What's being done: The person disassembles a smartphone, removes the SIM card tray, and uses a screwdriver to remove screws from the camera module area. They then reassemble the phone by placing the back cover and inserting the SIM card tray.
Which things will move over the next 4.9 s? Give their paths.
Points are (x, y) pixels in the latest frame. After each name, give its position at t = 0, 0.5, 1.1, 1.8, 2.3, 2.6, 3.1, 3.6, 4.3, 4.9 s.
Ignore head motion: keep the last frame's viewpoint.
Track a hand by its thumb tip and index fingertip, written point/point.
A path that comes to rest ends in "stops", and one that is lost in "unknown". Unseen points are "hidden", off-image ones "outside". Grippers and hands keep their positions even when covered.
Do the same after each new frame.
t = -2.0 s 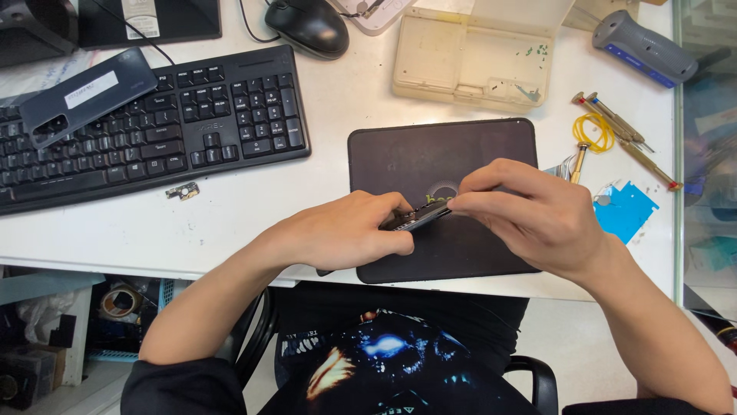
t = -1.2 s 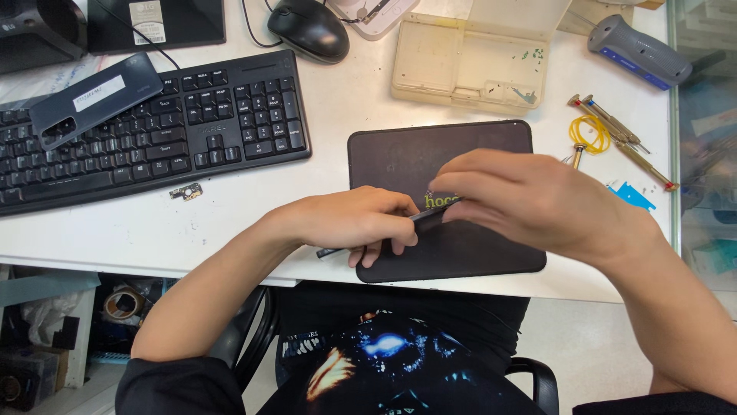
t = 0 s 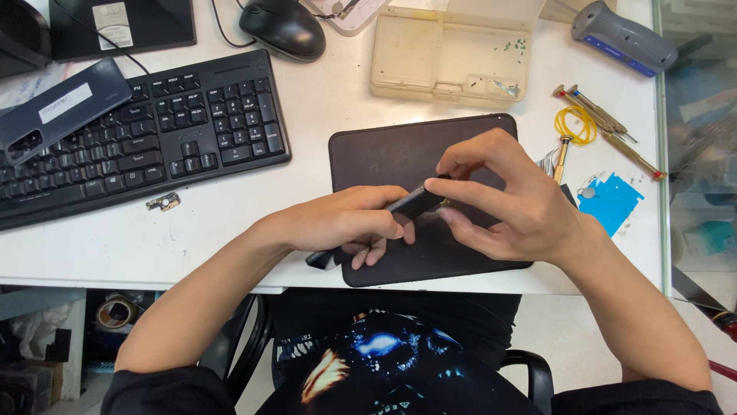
smartphone with back cover removed: (397, 211) (398, 224) (394, 233) (422, 202) (405, 211) (426, 214) (422, 201) (412, 205) (408, 198) (413, 212)
small black camera lens cover: hidden (519, 220) (519, 220) (519, 220) (520, 223) (520, 225) (506, 196) stops
left hand: (393, 228)/(407, 232) (392, 200)/(433, 243) (425, 253)/(425, 204) (388, 222)/(356, 158) (378, 223)/(352, 167) (463, 256)/(374, 170) (454, 303)/(476, 227) (405, 283)/(459, 251) (422, 263)/(449, 244) (425, 269)/(448, 245)
right hand: (447, 209)/(433, 180) (547, 204)/(550, 185) (431, 258)/(438, 242) (430, 226)/(428, 218) (469, 236)/(467, 212) (521, 250)/(517, 206) (512, 224)/(516, 181) (623, 178)/(633, 168) (632, 164)/(635, 149) (554, 172)/(570, 156)

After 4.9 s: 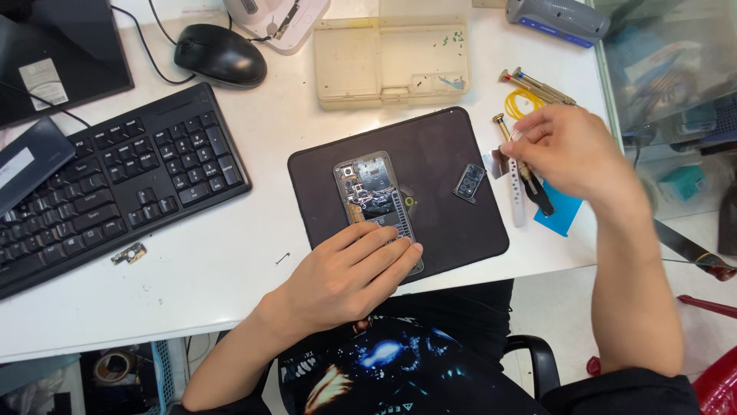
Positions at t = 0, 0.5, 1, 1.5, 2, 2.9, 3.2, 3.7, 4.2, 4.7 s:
brass precision screwdriver: (515, 150) (505, 152) (574, 32) (529, 10) (517, 20) (367, 145) (366, 145) (364, 145) (362, 146) (317, 183)
left hand: (396, 273)/(413, 246) (391, 266)/(411, 245) (393, 268)/(409, 245) (396, 271)/(409, 251) (400, 270)/(412, 250) (362, 243)/(350, 227) stops
right hand: (510, 151)/(523, 131) (519, 171)/(535, 116) (552, 74)/(563, 57) (504, 34)/outside (497, 36)/outside (365, 153)/(378, 104) (363, 152)/(376, 103) (361, 151)/(371, 105) (361, 155)/(372, 105) (341, 188)/(330, 171)

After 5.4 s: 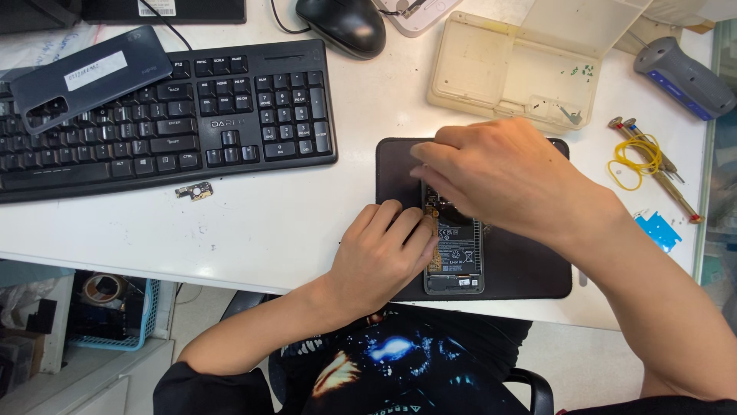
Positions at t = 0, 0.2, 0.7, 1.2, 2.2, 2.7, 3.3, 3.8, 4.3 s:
brass precision screwdriver: hidden hidden hidden hidden (638, 56) (644, 62) (499, 141) stops
right hand: (433, 178)/(451, 165) (425, 175)/(446, 166) (428, 176)/(418, 153) (434, 171)/(425, 146) (627, 58)/(678, 22) (631, 68)/(686, 25) (494, 138)/(518, 94) (488, 141)/(515, 95) (488, 144)/(519, 98)

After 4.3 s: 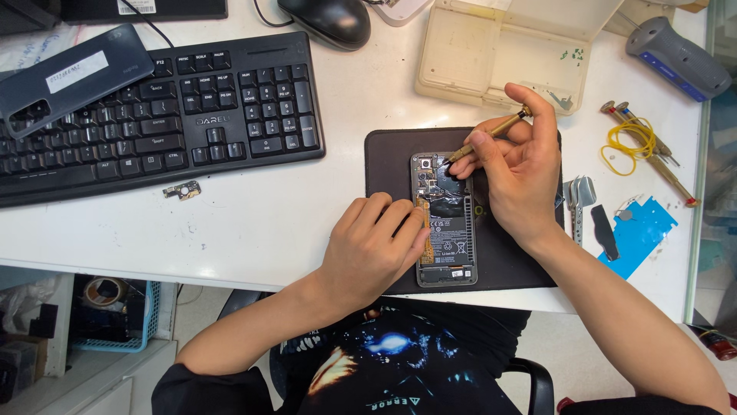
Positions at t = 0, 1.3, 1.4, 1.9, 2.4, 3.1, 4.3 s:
smartphone with back cover removed: (443, 220) (443, 220) (443, 220) (443, 220) (443, 220) (444, 226) (441, 250)
small black camera lens cover: (554, 216) (554, 216) (554, 216) (554, 216) (554, 216) (554, 216) (434, 201)
brass precision screwdriver: (488, 135) hidden hidden hidden (450, 158) (564, 166) (550, 139)
left hand: (424, 235)/(416, 219) (422, 234)/(414, 218) (423, 234)/(415, 220) (421, 234)/(415, 218) (420, 235)/(415, 219) (434, 237)/(418, 140) (419, 244)/(415, 203)
right hand: (478, 136)/(508, 88) (439, 170)/(428, 149) (442, 167)/(432, 150) (431, 166)/(435, 155) (450, 166)/(427, 125) (549, 209)/(553, 182) (433, 233)/(439, 200)

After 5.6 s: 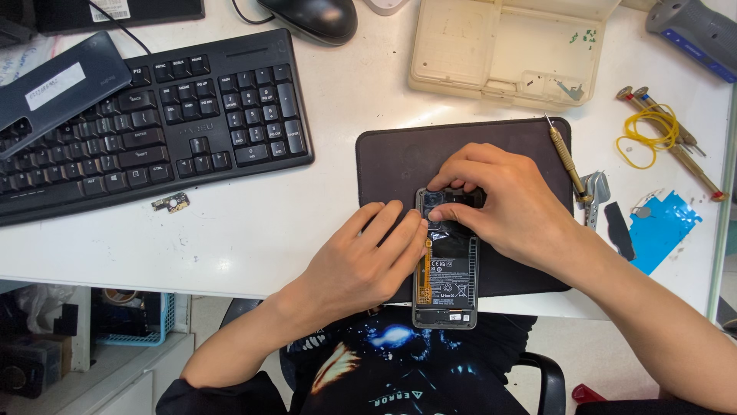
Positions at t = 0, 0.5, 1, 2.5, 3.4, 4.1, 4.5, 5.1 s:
brass precision screwdriver: (567, 159) (567, 159) (567, 159) (567, 159) (735, 96) outside (724, 41) hidden
left hand: (417, 250)/(421, 226) (411, 253)/(413, 230) (414, 262)/(427, 226) (426, 274)/(431, 233) (440, 357)/(436, 233) (452, 353)/(436, 226) (453, 323)/(441, 231) (427, 263)/(428, 215)
right hand: (435, 219)/(436, 190) (436, 204)/(439, 183) (430, 206)/(436, 178) (464, 204)/(466, 167) (716, 107)/(725, 101) (684, 52)/outside (662, 45)/(726, 22) (673, 38)/(688, 41)

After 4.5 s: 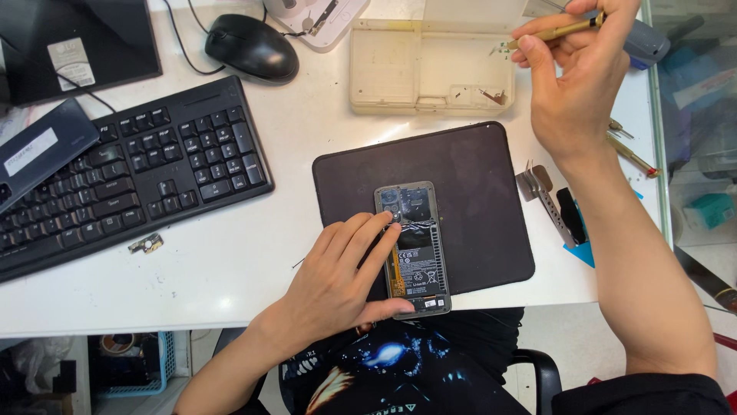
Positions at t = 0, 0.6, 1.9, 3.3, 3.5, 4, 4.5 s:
brass precision screwdriver: (558, 31) hidden (436, 137) (445, 136) stops
left hand: (414, 313)/(389, 229) (375, 257)/(368, 213) (401, 175)/(393, 157) (396, 168)/(393, 165) stops
right hand: (537, 42)/(573, 17) (543, 35)/(552, 35) (424, 143)/(448, 117) (432, 140)/(459, 118) stops

